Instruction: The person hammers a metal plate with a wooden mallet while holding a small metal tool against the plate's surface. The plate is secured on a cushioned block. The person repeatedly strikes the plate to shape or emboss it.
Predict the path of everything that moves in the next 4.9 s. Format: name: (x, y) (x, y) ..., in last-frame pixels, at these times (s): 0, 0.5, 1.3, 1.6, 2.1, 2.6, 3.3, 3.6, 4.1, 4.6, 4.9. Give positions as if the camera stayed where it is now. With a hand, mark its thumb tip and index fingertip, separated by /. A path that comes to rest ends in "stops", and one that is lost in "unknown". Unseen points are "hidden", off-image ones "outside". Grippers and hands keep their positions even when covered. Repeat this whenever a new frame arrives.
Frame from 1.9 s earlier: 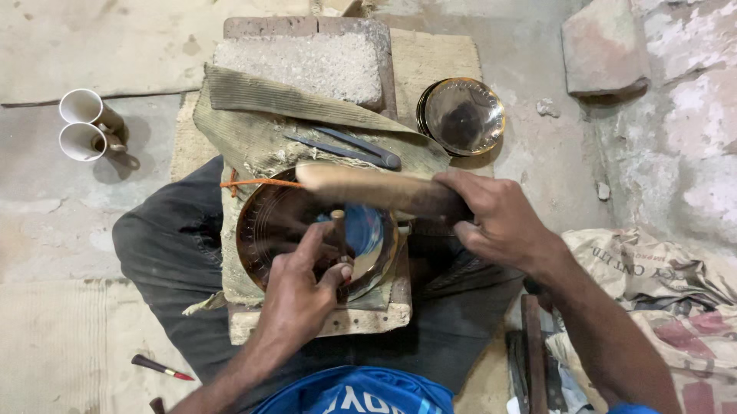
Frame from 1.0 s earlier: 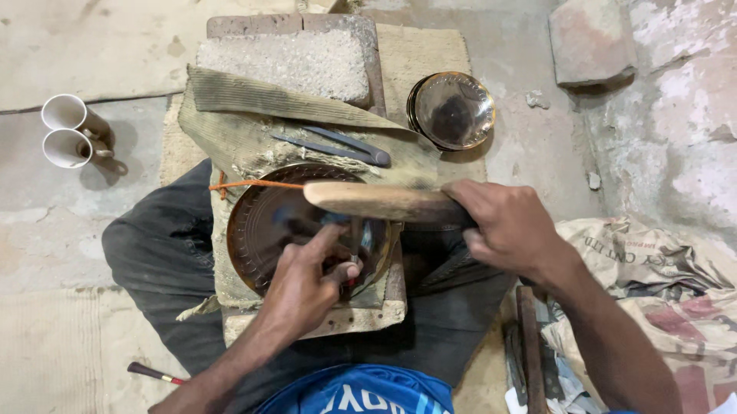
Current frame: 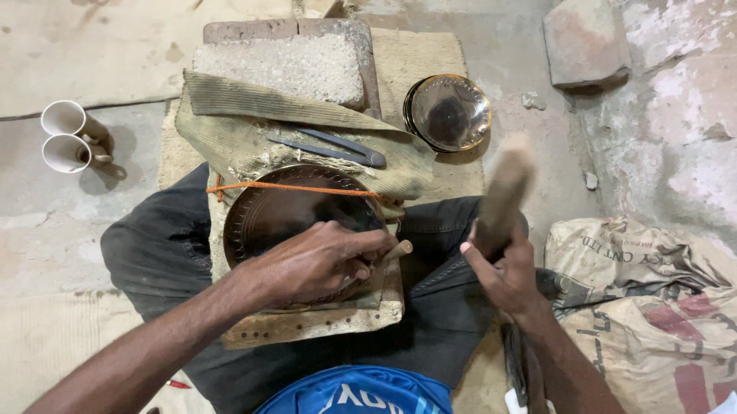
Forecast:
wooden mallet stick: (501, 205) (385, 196) (390, 143) (439, 221) (551, 209) (437, 200) (397, 151) (394, 153) (479, 176) (586, 204) (458, 211)
small metal chisel: (389, 255) (336, 242) (344, 236) (374, 253) (398, 264) (358, 240) (324, 239) (340, 232) (379, 241) (402, 256) (383, 245)
left hand: (364, 271)/(387, 250) (339, 261)/(329, 237) (351, 258)/(339, 211) (360, 272)/(375, 241) (372, 273)/(407, 252) (357, 259)/(366, 236) (345, 256)/(326, 235) (354, 256)/(341, 217) (360, 269)/(382, 233) (379, 267)/(408, 247) (368, 258)/(390, 232)
right hand: (464, 248)/(472, 234) (467, 205)/(434, 168) (456, 195)/(442, 169) (490, 243)/(476, 202) (494, 233)/(503, 221) (501, 209)/(478, 175) (430, 135)/(406, 124) (466, 156)/(439, 136) (497, 214)/(491, 177) (508, 220)/(529, 200) (511, 217)/(491, 187)

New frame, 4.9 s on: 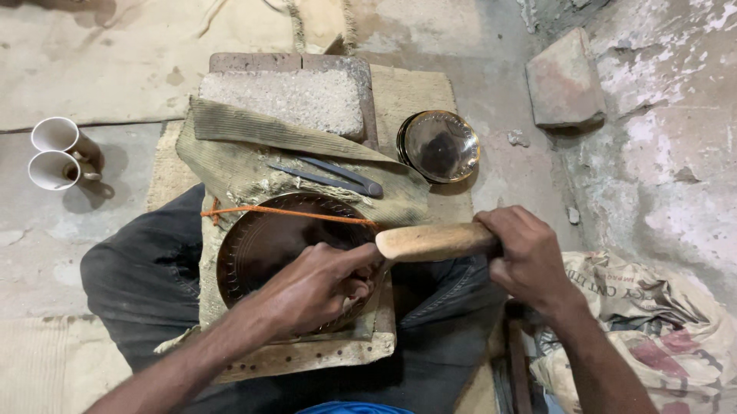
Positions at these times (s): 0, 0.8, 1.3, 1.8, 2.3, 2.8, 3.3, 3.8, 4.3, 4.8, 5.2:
wooden mallet stick: (449, 241) (334, 178) (415, 202) (473, 233) (439, 261) (437, 264) (457, 302) (462, 272) (381, 230) (331, 177) (415, 228)
small metal chisel: (375, 274) (316, 264) (350, 262) (180, 284) (208, 205) (336, 277) (352, 311) (344, 302) (284, 282) (288, 280) (325, 275)
left hand: (360, 287)/(383, 260) (338, 280)/(316, 258) (352, 281)/(350, 241) (219, 298)/(181, 273) (222, 228)/(200, 190) (332, 308)/(346, 263) (330, 321)/(373, 305) (325, 318)/(353, 294) (302, 310)/(282, 263) (306, 306)/(279, 256) (322, 307)/(327, 255)
right hand: (501, 249)/(481, 219) (388, 218)/(385, 170) (470, 194)/(438, 174) (458, 276)/(468, 255) (426, 306)/(437, 283) (429, 313)/(441, 282) (437, 330)/(458, 304) (439, 307)/(449, 287) (436, 261)/(417, 211) (418, 223)/(393, 177) (446, 278)/(440, 248)

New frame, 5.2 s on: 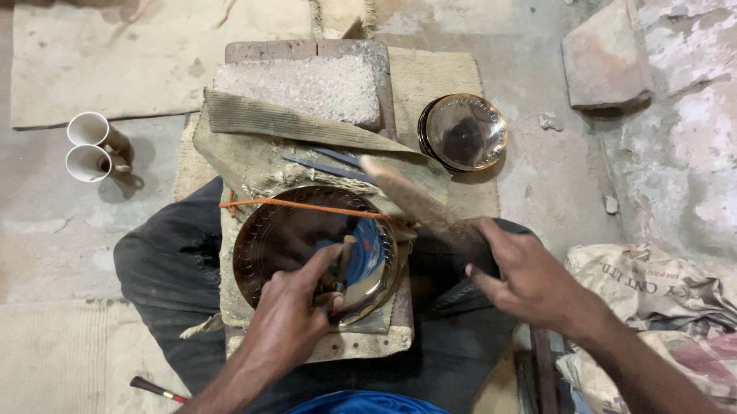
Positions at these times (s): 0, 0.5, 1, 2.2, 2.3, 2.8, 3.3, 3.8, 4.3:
wooden mallet stick: (435, 219) (443, 304) (491, 249) (401, 225) (428, 204) (442, 293) (470, 267) (396, 228) (376, 217)
small metal chisel: (343, 266) (374, 295) (378, 288) (336, 265) (347, 264) (382, 296) (391, 289) (332, 269) (316, 278)
left hand: (339, 297)/(345, 245) (349, 310)/(389, 275) (348, 304)/(386, 267) (340, 293)/(333, 242) (344, 292)/(349, 241) (345, 311)/(383, 282) (359, 309)/(397, 281) (338, 293)/(331, 250) (336, 293)/(315, 274)
right hand: (467, 271)/(462, 240) (455, 333)/(466, 299) (466, 295)/(480, 273) (472, 235)/(449, 197) (471, 257)/(461, 230) (465, 318)/(469, 290) (467, 292)/(478, 268) (466, 241)/(442, 199) (448, 217)/(409, 186)

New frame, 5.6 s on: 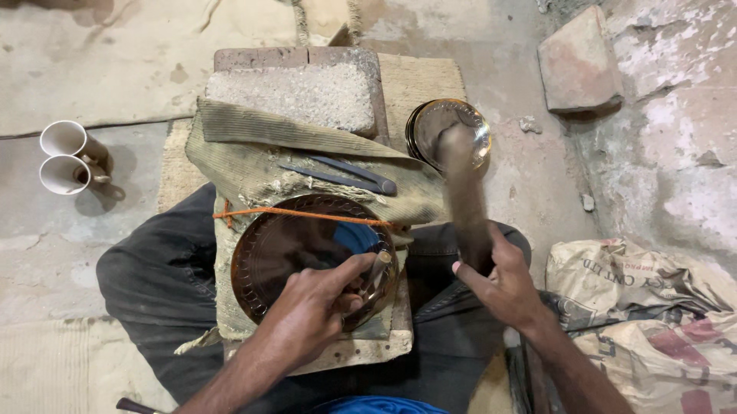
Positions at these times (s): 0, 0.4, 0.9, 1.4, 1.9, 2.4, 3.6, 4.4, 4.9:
wooden mallet stick: (465, 205) (430, 184) (338, 139) (401, 216) (455, 266) (446, 225) (367, 157) (464, 255) (470, 266)
small metal chisel: (374, 276) (346, 268) (312, 282) (345, 266) (381, 281) (372, 269) (340, 265) (390, 279) (402, 288)
left hand: (356, 302)/(373, 259) (347, 299)/(347, 249) (337, 294)/(313, 277) (349, 297)/(340, 252) (368, 302)/(386, 264) (356, 295)/(377, 255) (351, 292)/(339, 250) (378, 300)/(399, 264) (376, 297)/(399, 280)
right hand: (459, 266)/(465, 232) (454, 242)/(451, 210) (429, 208)/(417, 176) (481, 223)/(456, 199) (494, 288)/(484, 254) (493, 243)/(473, 214) (455, 196)/(439, 172) (497, 272)/(486, 243) (494, 251)/(497, 238)

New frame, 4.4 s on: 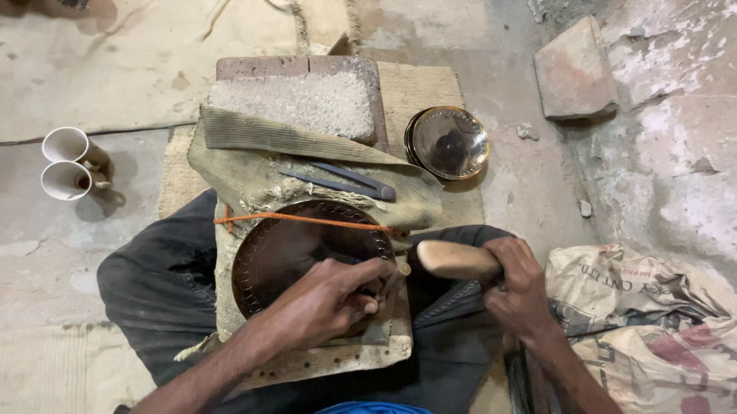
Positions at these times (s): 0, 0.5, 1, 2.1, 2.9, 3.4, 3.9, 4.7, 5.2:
wooden mallet stick: (463, 261) (469, 271) (425, 213) (394, 185) (463, 249) (504, 225) (416, 201) (346, 174) (424, 206)
small metal chisel: (389, 284) (401, 294) (362, 268) (347, 265) (406, 288) (400, 280) (342, 268) (330, 268) (364, 264)
left hand: (377, 306)/(398, 270) (376, 303)/(398, 285) (354, 295)/(363, 256) (357, 289)/(344, 249) (381, 299)/(410, 276) (376, 299)/(399, 273) (354, 292)/(342, 251) (351, 288)/(334, 267) (367, 293)/(369, 248)
right hand: (495, 277)/(485, 248) (493, 257)/(495, 244) (486, 224)/(459, 190) (470, 190)/(440, 159) (512, 271)/(500, 236) (483, 228)/(488, 211) (471, 187)/(434, 164) (434, 179)/(419, 163) (506, 215)/(478, 185)

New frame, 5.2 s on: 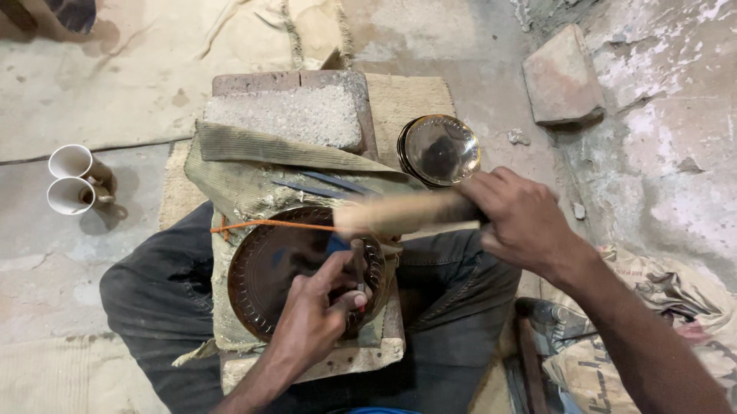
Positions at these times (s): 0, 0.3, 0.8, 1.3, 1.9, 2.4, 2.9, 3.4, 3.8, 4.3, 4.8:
wooden mallet stick: (417, 212) (448, 242) (460, 237) (530, 215) (391, 208) (394, 186) (422, 209) (461, 234) (522, 222) (387, 184) (386, 180)
small metal chisel: (359, 269) (374, 272) (400, 284) (402, 287) (338, 271) (327, 276) (364, 265) (403, 284) (401, 277) (343, 266) (334, 267)
left hand: (362, 297)/(363, 254) (362, 294)/(376, 260) (374, 295)/(402, 279) (380, 304)/(405, 281) (354, 293)/(340, 257) (351, 289)/(325, 267) (366, 292)/(360, 249) (378, 298)/(408, 275) (378, 296)/(400, 270) (358, 291)/(346, 262) (355, 284)/(333, 264)
right hand: (496, 218)/(468, 190) (504, 246)/(483, 216) (501, 257)/(494, 229) (489, 233)/(499, 215) (465, 198)/(435, 171) (420, 174)/(392, 153) (501, 216)/(469, 186) (513, 255)/(505, 222) (491, 225)/(503, 209) (477, 199)/(448, 177) (416, 167)/(407, 152)

